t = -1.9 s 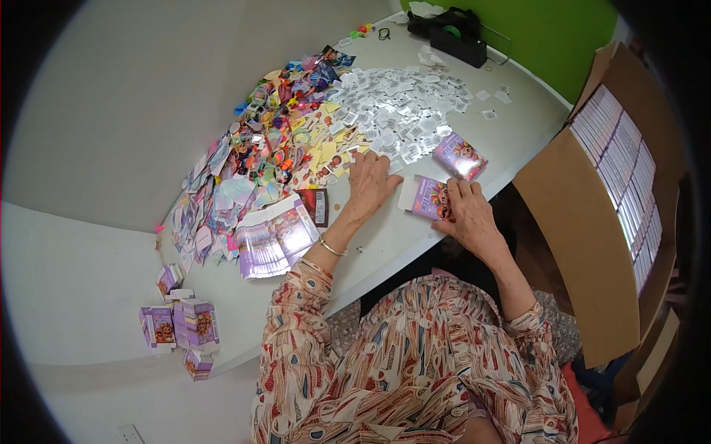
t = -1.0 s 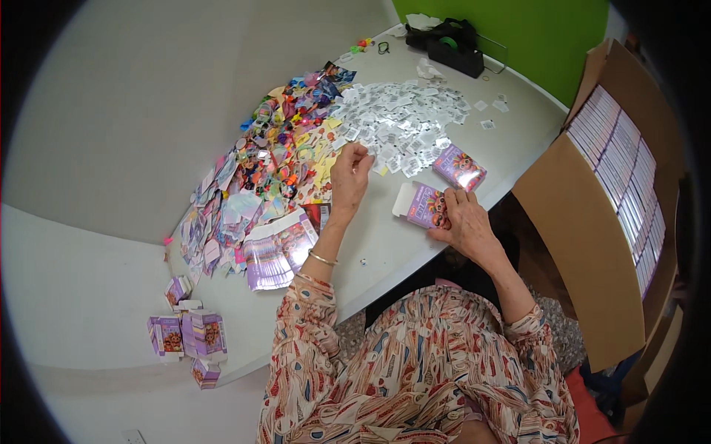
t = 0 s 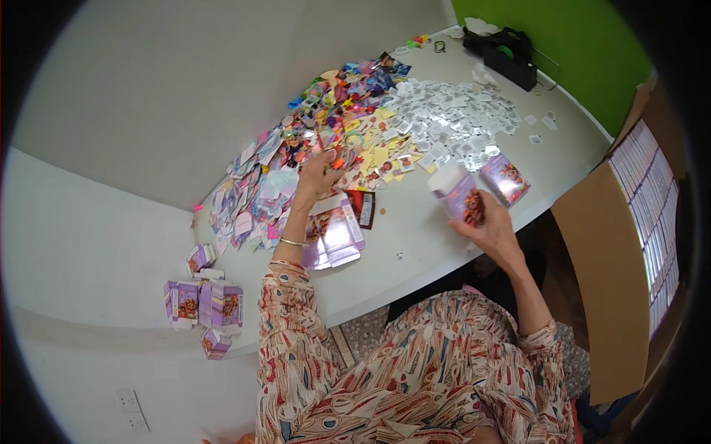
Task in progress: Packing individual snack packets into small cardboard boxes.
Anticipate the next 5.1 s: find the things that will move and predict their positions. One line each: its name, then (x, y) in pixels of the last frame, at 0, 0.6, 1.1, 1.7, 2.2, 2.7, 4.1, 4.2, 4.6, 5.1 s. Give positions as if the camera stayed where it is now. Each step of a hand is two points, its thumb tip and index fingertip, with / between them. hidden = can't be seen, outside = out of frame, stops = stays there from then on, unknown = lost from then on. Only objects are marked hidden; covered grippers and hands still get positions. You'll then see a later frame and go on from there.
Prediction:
purple cardboard snack box: (463, 200) (454, 202) (444, 204) (471, 227) (479, 233) (476, 234) (458, 218) (459, 213) stops
pale blue flat packet: hidden (288, 176) (337, 150) (441, 241) (433, 208) (411, 198) stops
pale blue flat packet: hidden (286, 176) (332, 150) (425, 253) (420, 217) (382, 179) hidden hidden hidden hidden
small yellow sticker: hidden hidden hidden hidden hidden hidden (369, 147) (381, 139) hidden hidden
left hand: (339, 172)/(329, 155) (302, 186)/(281, 180) (312, 155)/(310, 147) (394, 266)/(390, 253) (387, 228)/(380, 220) (365, 182)/(365, 184) (375, 151)/(369, 145) (377, 144)/(372, 143) (439, 205)/(437, 199) (362, 152)/(358, 149)
right hand: (458, 223)/(477, 192) (449, 225)/(469, 187) (442, 225)/(465, 189) (451, 244)/(480, 198) (455, 249)/(484, 208) (461, 249)/(488, 211) (454, 240)/(480, 204) stops

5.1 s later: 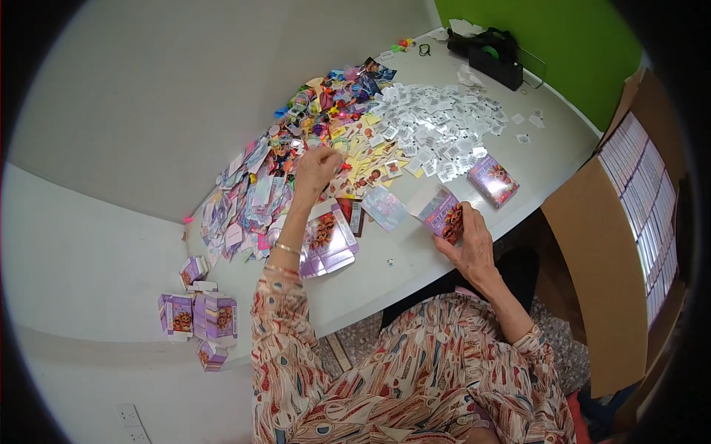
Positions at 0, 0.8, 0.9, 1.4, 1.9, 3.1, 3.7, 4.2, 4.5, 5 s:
round pink toy packet: hidden (340, 153) (354, 152) (408, 183) (411, 185) (419, 195) hidden hidden hidden hidden
cartoon sticker with yellow backing: hidden hidden (350, 173) (399, 202) (404, 206) hidden hidden (410, 192) (411, 191) (393, 182)
left hand: (344, 161)/(341, 158) (328, 151)/(332, 153) (338, 152)/(343, 151) (397, 180)/(404, 182) (400, 186)/(404, 187) (414, 202)/(414, 182) (416, 205)/(420, 187) (412, 194)/(411, 188) (398, 179)/(398, 174) (384, 170)/(387, 166)
right hand: (439, 238)/(464, 201) (437, 238)/(461, 200) (436, 237)/(459, 198) (430, 245)/(452, 210) stops

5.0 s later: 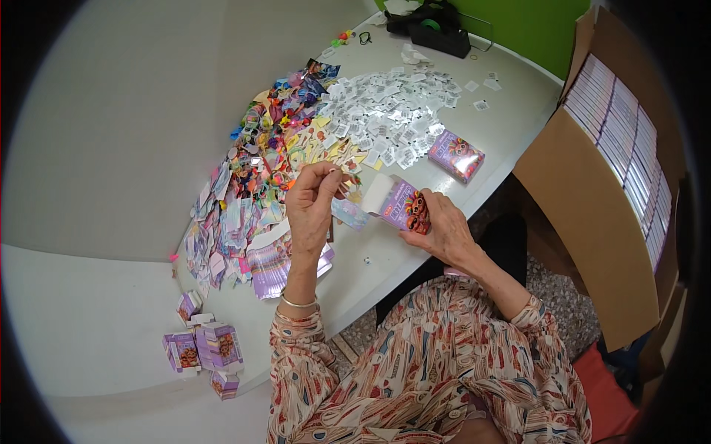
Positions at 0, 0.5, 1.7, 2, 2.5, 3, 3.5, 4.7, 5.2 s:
purple cardboard snack box: (404, 206) (407, 208) (434, 211) (456, 191) (457, 202) (456, 214) (453, 215) (448, 234) (461, 129)
cartoon sticker with yellow backing: (348, 183) (368, 191) hidden hidden hidden hidden hidden hidden hidden
left hand: (336, 173)/(339, 168) (346, 177)/(347, 173) (411, 198)/(415, 187) (397, 184)/(396, 166) (428, 191)/(410, 168) (444, 216)/(444, 198) (439, 225)/(438, 203) (432, 245)/(433, 218) (346, 233)/(331, 216)
right hand: (407, 236)/(424, 193) (407, 237)/(424, 193) (429, 237)/(449, 193) (449, 221)/(478, 174) (445, 233)/(485, 166) (445, 239)/(474, 175) (446, 238)/(461, 183) (439, 249)/(448, 200) (433, 300)/(407, 226)

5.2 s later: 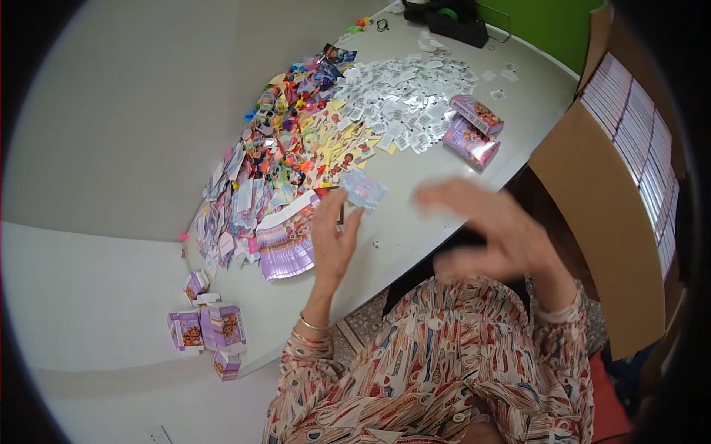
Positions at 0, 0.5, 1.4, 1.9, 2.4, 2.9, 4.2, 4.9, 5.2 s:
purple cardboard snack box: hidden (311, 227) (391, 197) (423, 208) (434, 219) (441, 216) (444, 234) (445, 223) (454, 213)
left hand: (359, 212)/(346, 194) (329, 211)/(307, 187) (386, 183)/(380, 186) (406, 208)/(405, 184) (424, 231)/(416, 183) (423, 215)/(418, 188) (412, 220)/(418, 204) (408, 212)/(411, 203) (425, 211)/(431, 206)
right hand: (444, 284)/(423, 203) outside (382, 232)/(408, 169) (411, 230)/(429, 196) (431, 244)/(435, 211) (432, 239)/(442, 209) (445, 211)/(442, 209) (455, 202)/(448, 185) (431, 247)/(449, 172)

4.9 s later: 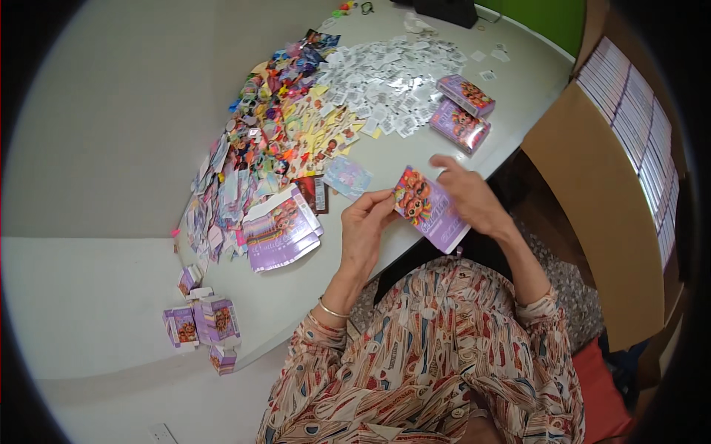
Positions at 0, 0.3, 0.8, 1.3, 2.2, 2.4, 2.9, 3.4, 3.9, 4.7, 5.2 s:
purple cardboard snack box: (429, 210) (438, 199) (428, 177) (454, 154) (460, 167) (461, 169) (466, 176) (469, 180) (468, 186) (463, 194) (443, 195)
left hand: (390, 199)/(394, 190) (408, 198)/(414, 193) (345, 179)/(330, 170) (350, 174)/(347, 162) (423, 190)/(440, 187) (425, 191)/(441, 189) (419, 193)/(440, 192) (418, 194)/(438, 197) (418, 201)/(436, 205) (425, 210)/(434, 195) (424, 205)/(419, 188)
right hand: (438, 188)/(432, 170) (414, 235)/(431, 156) (423, 206)/(437, 158) (479, 151)/(433, 147) (476, 180)/(431, 159) (475, 182)/(433, 161) (458, 210)/(436, 163) (479, 206)/(439, 165) (471, 219)/(435, 176) (429, 233)/(437, 179) (426, 220)/(438, 170)

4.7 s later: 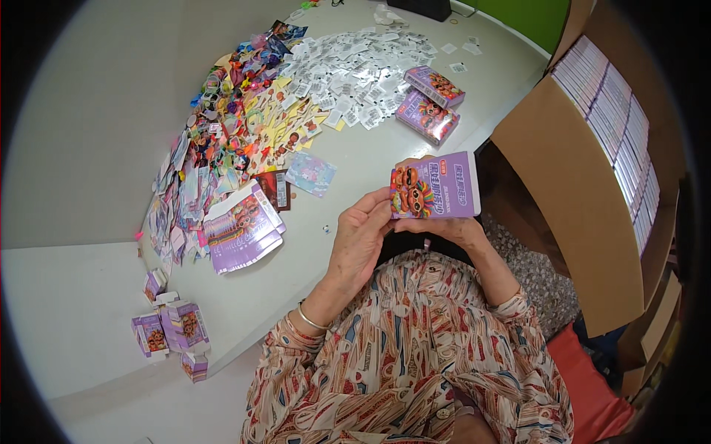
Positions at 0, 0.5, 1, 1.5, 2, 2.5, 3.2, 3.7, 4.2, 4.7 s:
purple cardboard snack box: (431, 188) (410, 189) (392, 175) (387, 169) (385, 168) (385, 173) (377, 167) (380, 168) (378, 165) (389, 169)
pale blue flat packet: (310, 173) (310, 173) (310, 173) (311, 173) (322, 178) (365, 170) (397, 166) (391, 169) (375, 171) (385, 171)
left hand: (391, 204)/(400, 189) (390, 200)/(384, 181) (329, 191)/(325, 177) (316, 179)/(297, 153) (321, 185)/(302, 157) (301, 170)/(293, 158) (416, 255)/(426, 242) (427, 248)/(440, 234) (437, 223)/(441, 210) (327, 192)/(327, 189)
right hand: (396, 228)/(403, 172) (392, 214)/(405, 163) (379, 201)/(399, 154) (376, 197)/(399, 153) (374, 195)/(401, 153) (371, 199)/(399, 155) (370, 198)/(398, 156) (372, 199)/(399, 156) (371, 197)/(398, 153) (376, 198)/(403, 156)

